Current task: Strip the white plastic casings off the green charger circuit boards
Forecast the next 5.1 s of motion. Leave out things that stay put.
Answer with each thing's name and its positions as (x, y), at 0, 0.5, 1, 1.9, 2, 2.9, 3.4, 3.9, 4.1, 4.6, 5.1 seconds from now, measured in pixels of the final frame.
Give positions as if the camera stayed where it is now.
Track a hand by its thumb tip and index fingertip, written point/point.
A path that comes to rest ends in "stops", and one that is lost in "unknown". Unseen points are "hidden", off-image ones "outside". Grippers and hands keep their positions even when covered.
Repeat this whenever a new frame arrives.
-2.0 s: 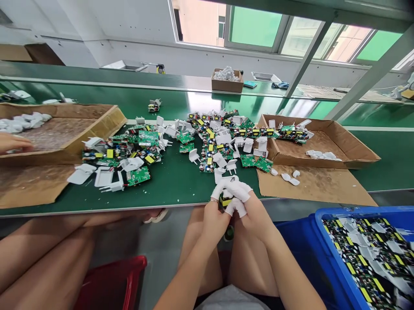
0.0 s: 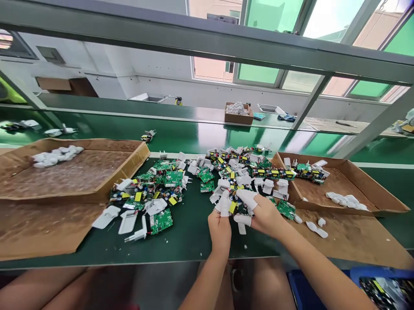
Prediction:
green charger circuit board with white plug casing: (235, 202) (225, 132) (217, 154) stops
green charger circuit board with white plug casing: (207, 186) (207, 186) (210, 188) (231, 229) (241, 233) (232, 235) (239, 239) (242, 252) (245, 252) (249, 253) (248, 254)
left hand: (230, 199)/(230, 193) (216, 208)/(221, 206) (212, 206)/(216, 202) (243, 244)/(240, 228) (239, 247)/(247, 241) (238, 250)/(230, 225) (248, 254)/(236, 231) (247, 253)/(245, 243) (255, 265)/(248, 243) (261, 266)/(252, 240) (252, 254)/(245, 242)
right hand: (237, 217)/(236, 189) (229, 135)/(233, 128) (303, 217)/(303, 210) (283, 252)/(278, 241) (273, 251)/(270, 234) (247, 245)/(236, 240) (248, 250)/(245, 233) (253, 263)/(245, 241) (250, 260)/(243, 248) (258, 257)/(247, 242) (251, 266)/(245, 239)

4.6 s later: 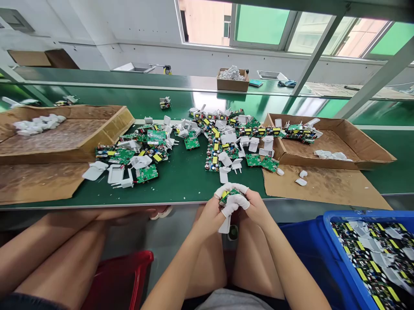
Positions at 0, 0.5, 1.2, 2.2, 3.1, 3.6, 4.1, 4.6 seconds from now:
green charger circuit board with white plug casing: (230, 197) (227, 198) (235, 195) (234, 190) (234, 191) (236, 195) (239, 196) (235, 191)
left hand: (236, 202)/(233, 186) (227, 193)/(226, 188) (235, 202)/(227, 184) (240, 196)/(229, 180) (227, 185)/(228, 181) (230, 194)/(230, 188) (232, 194)/(233, 183) (234, 203)/(230, 190)
right hand: (233, 195)/(226, 187) (226, 202)/(226, 186) (238, 195)/(232, 183) (247, 195)/(232, 188) (231, 198)/(239, 179) (233, 203)/(240, 183) (235, 205)/(242, 185) (232, 205)/(237, 180)

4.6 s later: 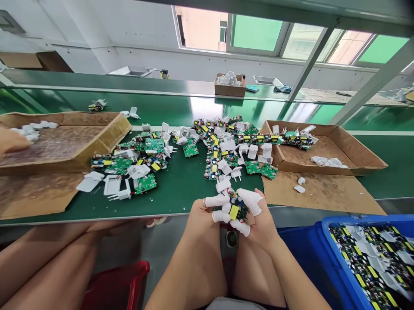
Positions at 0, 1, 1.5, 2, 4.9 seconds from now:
green charger circuit board with white plug casing: (237, 208) (217, 103) (208, 103) stops
strip of joined charger boards with yellow transformers: (206, 131) (206, 131) (205, 132) (204, 127) (237, 257)
left hand: (236, 217)/(231, 202) (173, 164)/(182, 163) (192, 178)/(201, 180) (178, 187)/(186, 186) (228, 269)/(211, 223)
right hand: (234, 218)/(239, 192) (222, 114)/(226, 104) (208, 131)/(206, 127) (210, 125)/(208, 121) (254, 237)/(258, 208)

